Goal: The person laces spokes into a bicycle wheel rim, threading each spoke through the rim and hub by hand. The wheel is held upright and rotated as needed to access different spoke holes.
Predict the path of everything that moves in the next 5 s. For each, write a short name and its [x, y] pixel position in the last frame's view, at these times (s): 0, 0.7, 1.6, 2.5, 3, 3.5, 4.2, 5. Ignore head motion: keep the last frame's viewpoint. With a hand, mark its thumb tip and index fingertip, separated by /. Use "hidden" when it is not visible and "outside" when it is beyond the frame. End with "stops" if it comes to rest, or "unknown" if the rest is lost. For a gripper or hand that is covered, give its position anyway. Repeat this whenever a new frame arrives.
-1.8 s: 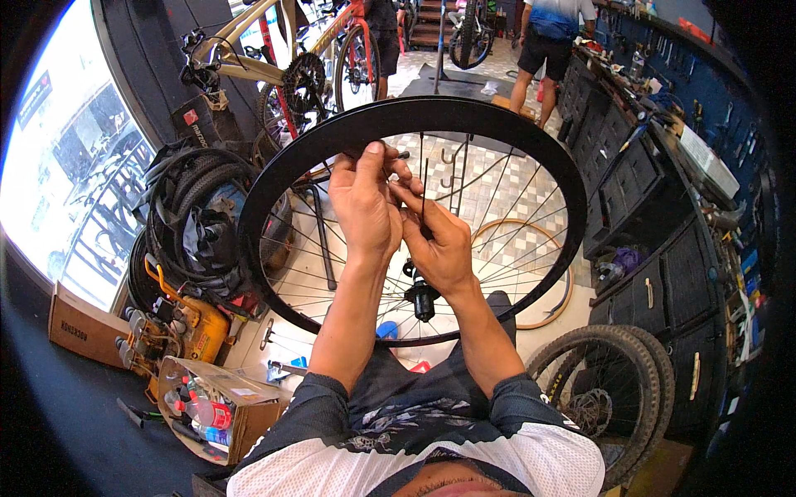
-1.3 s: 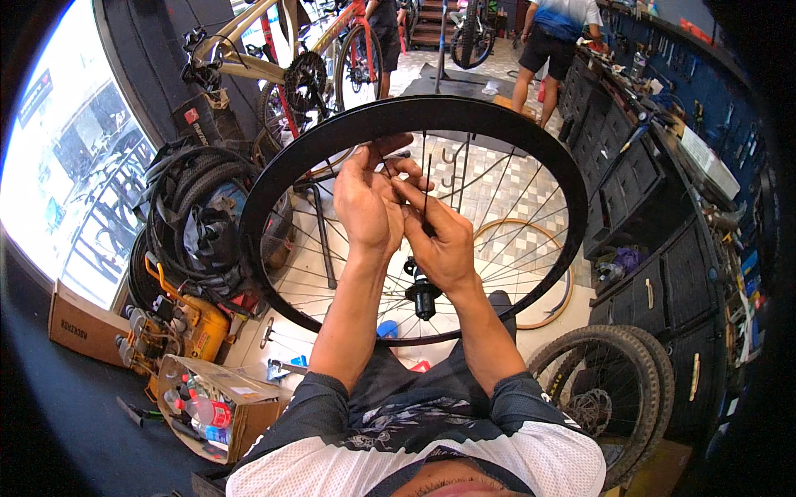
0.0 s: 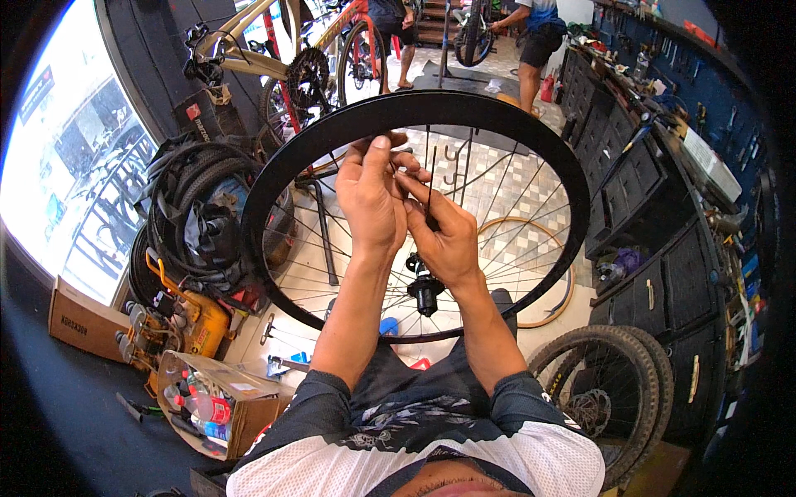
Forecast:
thin black spoke: [429, 196] [462, 194] stops
left hand: [374, 138]/[386, 138] [450, 161]/[437, 131] [467, 129]/[473, 141] [471, 134]/[471, 150] [476, 132]/[475, 147] [475, 133]/[476, 143] [466, 139]/[474, 141] [475, 134]/[474, 144]
right hand: [410, 207]/[404, 180] [449, 213]/[478, 172] [458, 214]/[465, 177] [452, 215]/[461, 178] stops

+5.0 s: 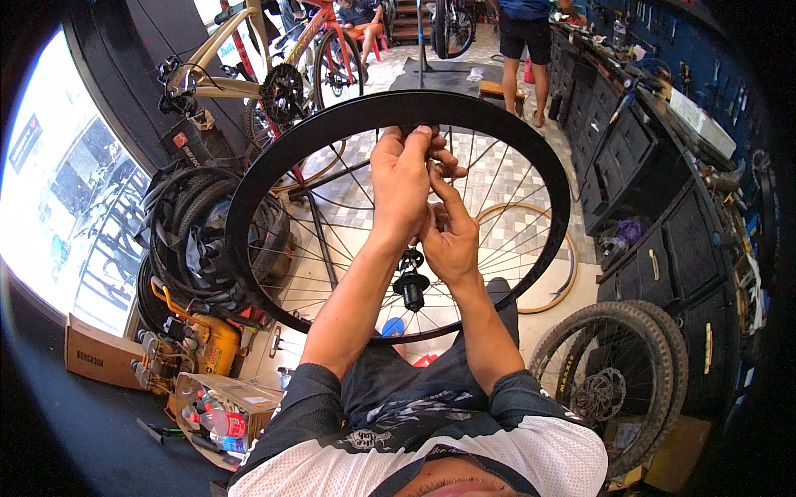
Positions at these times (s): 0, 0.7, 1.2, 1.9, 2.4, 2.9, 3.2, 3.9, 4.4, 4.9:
thin black spoke: [429, 188] [429, 188] [431, 189] [429, 187] [427, 187] [426, 188] [428, 187] [429, 188] [413, 187] hidden
left hand: [429, 127]/[431, 137] [426, 125]/[435, 135] [427, 124]/[430, 134] [424, 120]/[428, 128] [421, 122]/[431, 128] [425, 135]/[427, 129] [427, 125]/[429, 128] [445, 137]/[421, 122] [406, 256]/[391, 244] [406, 254]/[395, 252]
right hand: [420, 210]/[427, 174] [417, 208]/[424, 170] [415, 207]/[425, 170] [413, 203]/[423, 166] [413, 204]/[423, 164] [415, 208]/[423, 163] [415, 207]/[425, 163] [413, 208]/[422, 167] [412, 206]/[407, 191] [575, 224]/[576, 214]

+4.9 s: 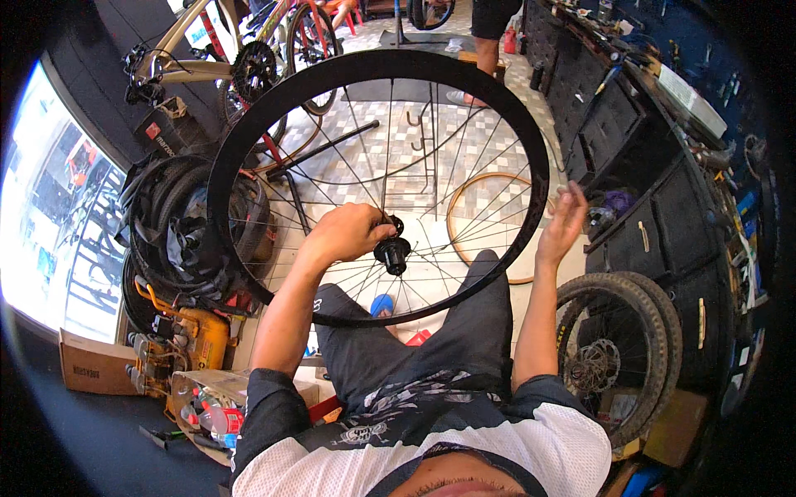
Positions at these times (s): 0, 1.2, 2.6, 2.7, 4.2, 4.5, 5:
left hand: [392, 231]/[380, 230] [389, 238]/[385, 248] [390, 247]/[386, 253] [390, 246]/[386, 253] [390, 243]/[386, 249] stops
right hand: [567, 196]/[567, 185] [431, 176]/[430, 146] [376, 181]/[382, 175] [373, 183]/[384, 174] [378, 192]/[389, 186] [384, 194]/[376, 190] [382, 196]/[400, 186]

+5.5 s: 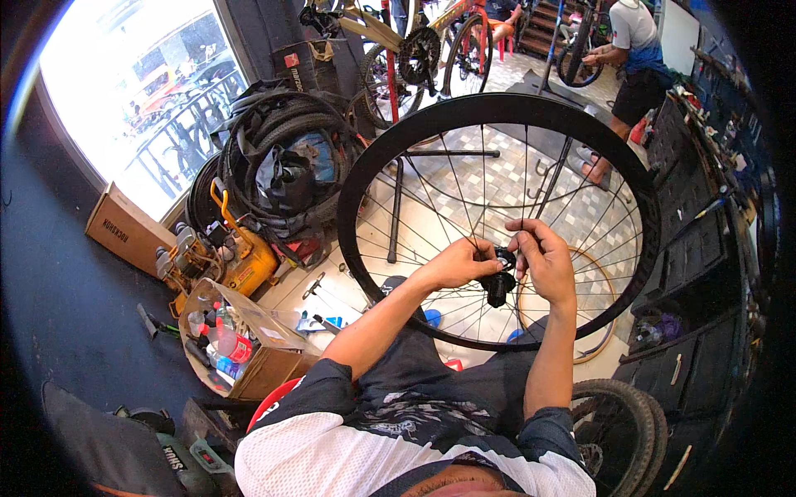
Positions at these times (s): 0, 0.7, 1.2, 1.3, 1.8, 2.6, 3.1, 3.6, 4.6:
left hand: [499, 268]/[491, 272] [498, 266]/[490, 270] [497, 266]/[489, 270] [497, 267]/[489, 271] [494, 266]/[487, 268] [496, 267]/[487, 269] [497, 266]/[487, 269] [495, 264]/[487, 268] [505, 271]/[507, 259]
right hand: [520, 234]/[510, 227] [527, 256]/[530, 250] [565, 201]/[569, 187] [564, 203]/[560, 193] [559, 209]/[563, 215] [554, 225]/[548, 214] [546, 224]/[559, 231] [566, 197]/[575, 186] [548, 203]/[555, 206]

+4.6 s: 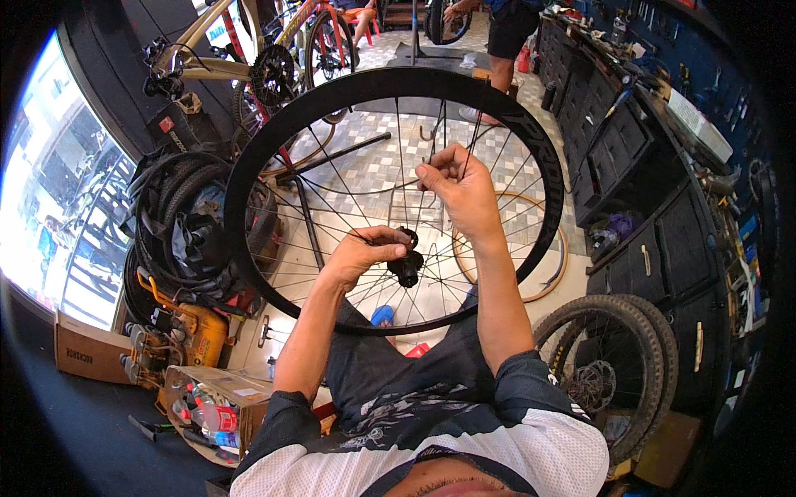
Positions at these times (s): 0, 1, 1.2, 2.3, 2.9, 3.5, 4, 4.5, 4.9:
thin black spoke: [455, 176] [454, 150] [471, 140] [471, 144] [469, 141] [487, 159] [474, 230] [484, 254] [451, 308]
left hand: [406, 252]/[406, 239] [404, 258]/[399, 249] [405, 257]/[398, 249] [400, 253]/[396, 245] [399, 253]/[401, 251] [395, 265]/[397, 264] [392, 249]/[402, 242] [393, 243]/[401, 243] [392, 241]/[399, 243]
right hand: [417, 170]/[427, 170] [441, 108]/[437, 110] [443, 109]/[441, 110] [444, 109]/[440, 115] [444, 109]/[439, 112] [447, 135]/[442, 122] [426, 229]/[405, 215] [437, 238]/[443, 194] [418, 297]/[414, 276]

